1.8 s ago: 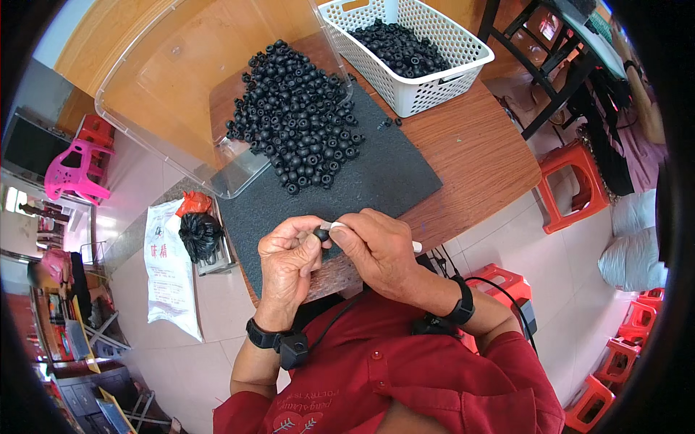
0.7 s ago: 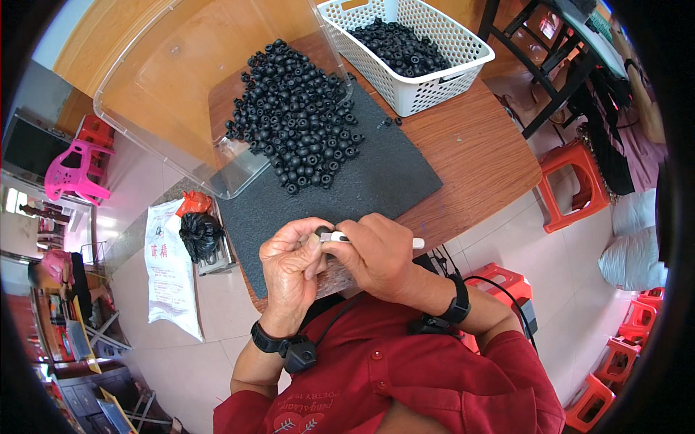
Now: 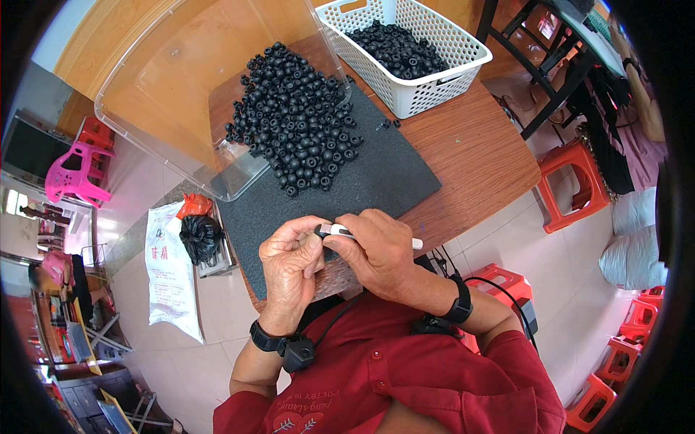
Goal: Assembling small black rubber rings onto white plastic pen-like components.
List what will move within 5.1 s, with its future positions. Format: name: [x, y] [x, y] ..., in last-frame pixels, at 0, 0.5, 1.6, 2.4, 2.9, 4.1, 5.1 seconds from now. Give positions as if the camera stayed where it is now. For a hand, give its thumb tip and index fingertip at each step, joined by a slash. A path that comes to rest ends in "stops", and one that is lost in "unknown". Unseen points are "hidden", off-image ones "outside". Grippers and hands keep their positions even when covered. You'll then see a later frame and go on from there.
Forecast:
white craft knife: [342, 230] [364, 223] [372, 225] [368, 230] [366, 230] [366, 232] [345, 230]
black rubber ring: [321, 231] [321, 193] hidden hidden hidden hidden hidden
black rubber ring: hidden hidden hidden [295, 195] [304, 196] [316, 215] [319, 240]
left hand: [317, 234]/[320, 221] [307, 187]/[323, 191] [275, 196]/[278, 188] [295, 202]/[290, 187] [306, 202]/[300, 192] [316, 225]/[310, 209] [326, 252]/[321, 231]
right hand: [332, 239]/[347, 233] [353, 231]/[361, 221] [360, 235]/[370, 224] [357, 239]/[367, 229] [354, 241]/[366, 231] [354, 241]/[366, 233] [330, 243]/[333, 236]

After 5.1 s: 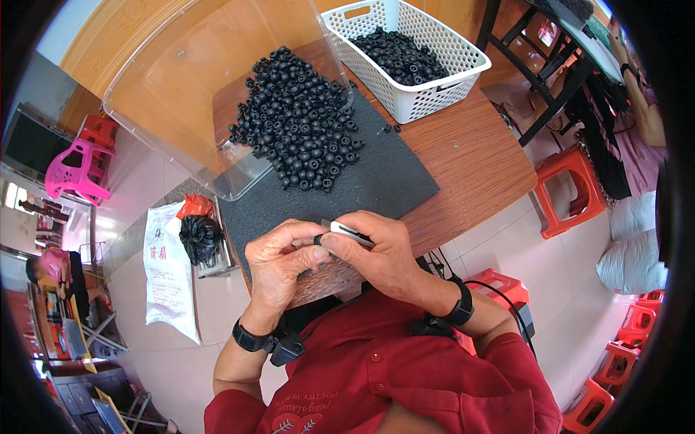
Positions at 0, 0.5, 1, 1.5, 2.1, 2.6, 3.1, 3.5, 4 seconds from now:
white craft knife: [345, 230] [340, 225] [335, 230] [336, 231] [337, 238] [337, 246] [346, 230] [344, 232] [354, 225]
black rubber ring: [319, 240] [313, 236] [317, 238] [318, 237] [320, 243] [321, 242] [319, 238] [321, 244] [290, 227]
left hand: [326, 251]/[322, 231] [311, 244]/[315, 227] [316, 246]/[316, 226] [316, 244]/[317, 225] [319, 250]/[319, 233] [318, 248]/[325, 235] [318, 244]/[320, 229] [320, 252]/[323, 233] [277, 217]/[298, 217]

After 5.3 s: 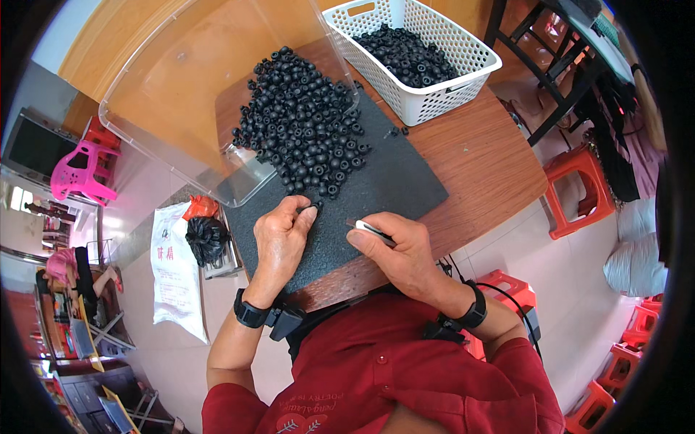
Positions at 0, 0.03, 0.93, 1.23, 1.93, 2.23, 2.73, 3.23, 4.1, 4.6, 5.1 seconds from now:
white craft knife: [369, 229] [369, 229] [366, 228] [361, 228] [349, 229] [348, 233] [349, 233] [349, 236] [344, 237] [344, 238] [352, 226]
black rubber ring: [317, 205] [318, 206] [311, 223] [319, 217] [320, 233] [319, 243] [321, 242] [319, 238] [325, 241] stops
left hand: [314, 213]/[307, 205] [316, 212]/[306, 204] [305, 214]/[309, 219] [307, 214]/[324, 212] [317, 240]/[321, 224] [322, 252]/[321, 231] [319, 250]/[322, 231] [311, 244]/[319, 229] [319, 244]/[325, 231] [323, 242]/[326, 230] [322, 238]/[327, 224]
right hand: [353, 238]/[362, 236] [353, 238]/[362, 236] [350, 238]/[359, 235] [347, 237]/[354, 233] [331, 241]/[338, 236] [333, 244]/[335, 239] [334, 244]/[339, 240] [337, 248]/[343, 241] [339, 247]/[348, 239] [336, 247]/[354, 239] [345, 236]/[352, 238]

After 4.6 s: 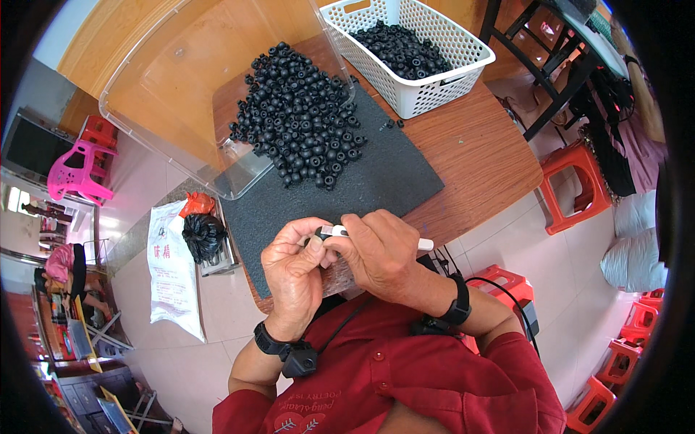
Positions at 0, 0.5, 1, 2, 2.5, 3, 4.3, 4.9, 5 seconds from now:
white craft knife: [341, 231] [349, 219] [352, 220] [416, 188] [387, 204] [373, 208] [326, 227] [327, 233] [326, 234]
black rubber ring: hidden hidden hidden hidden hidden [293, 203] [307, 233] stops
left hand: [320, 235]/[323, 223] [319, 231]/[323, 218] [324, 229]/[328, 215] [315, 89]/[313, 89] [292, 192]/[280, 177] [295, 204]/[292, 197] [302, 237]/[308, 223] stops
right hand: [333, 241]/[351, 232] [342, 229]/[349, 231] [337, 229]/[343, 227] [408, 196]/[404, 201] [379, 213]/[377, 215] [357, 216]/[360, 213] [324, 235]/[331, 232] [318, 244]/[332, 231] [318, 245]/[333, 230]

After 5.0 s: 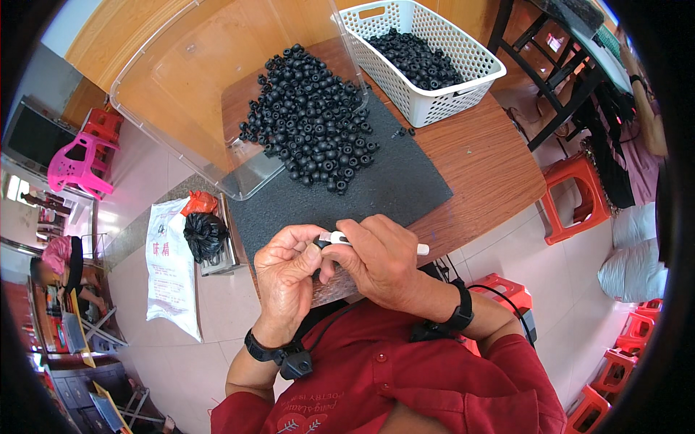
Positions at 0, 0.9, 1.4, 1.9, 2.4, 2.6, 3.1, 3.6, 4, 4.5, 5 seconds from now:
white craft knife: [340, 239] [348, 230] [356, 229] [368, 226] [369, 226] [368, 223] [366, 218] [366, 220] [361, 228] [351, 225] [350, 231]
black rubber ring: hidden hidden hidden hidden [303, 192] [317, 213] [341, 223] [337, 226] [331, 227] [327, 234] [331, 237]
left hand: [315, 245]/[322, 231] [316, 244]/[324, 231] [304, 240]/[319, 234] [306, 186]/[295, 188] [306, 198]/[296, 194] [314, 218]/[310, 208] [343, 235]/[343, 220] [343, 237]/[338, 214] [336, 233]/[331, 212] [325, 240]/[327, 222] [328, 242]/[328, 224]
right hand: [332, 249]/[347, 235] [335, 243]/[345, 239] [341, 237]/[344, 233] [355, 233]/[358, 230] [355, 234]/[360, 231] [354, 230]/[359, 226] [350, 226]/[354, 220] [350, 230]/[352, 228] [343, 239]/[347, 235] [352, 232]/[349, 231] [346, 240]/[354, 236]

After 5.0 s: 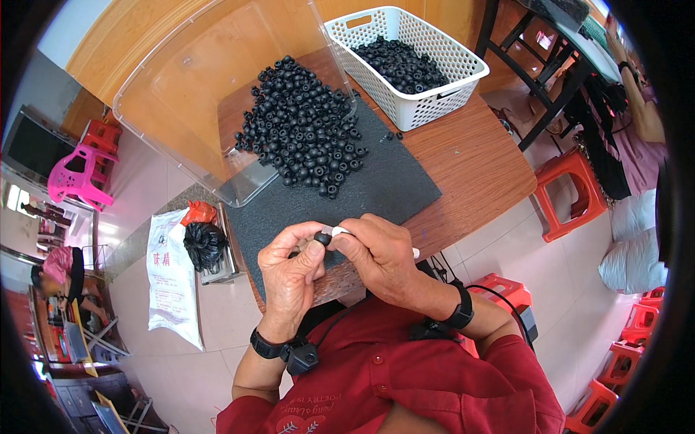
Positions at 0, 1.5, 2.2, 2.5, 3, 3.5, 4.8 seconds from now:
white craft knife: [340, 232] [346, 232] [347, 234] [347, 235] [355, 226] [360, 227] [369, 229]
black rubber ring: [323, 239] [326, 236] [329, 240] [331, 242] [332, 240] [337, 240] [349, 232]
left hand: [320, 243]/[319, 226] [321, 240]/[325, 225] [326, 243]/[328, 229] [324, 243]/[330, 230] [328, 241]/[334, 229] [336, 247]/[337, 228] [341, 229]/[348, 219]
right hand: [337, 241]/[344, 237] [340, 240]/[347, 236] [342, 242]/[354, 240] [343, 242]/[352, 236] [350, 240]/[353, 236] [346, 237]/[352, 238] [355, 241]/[371, 231]

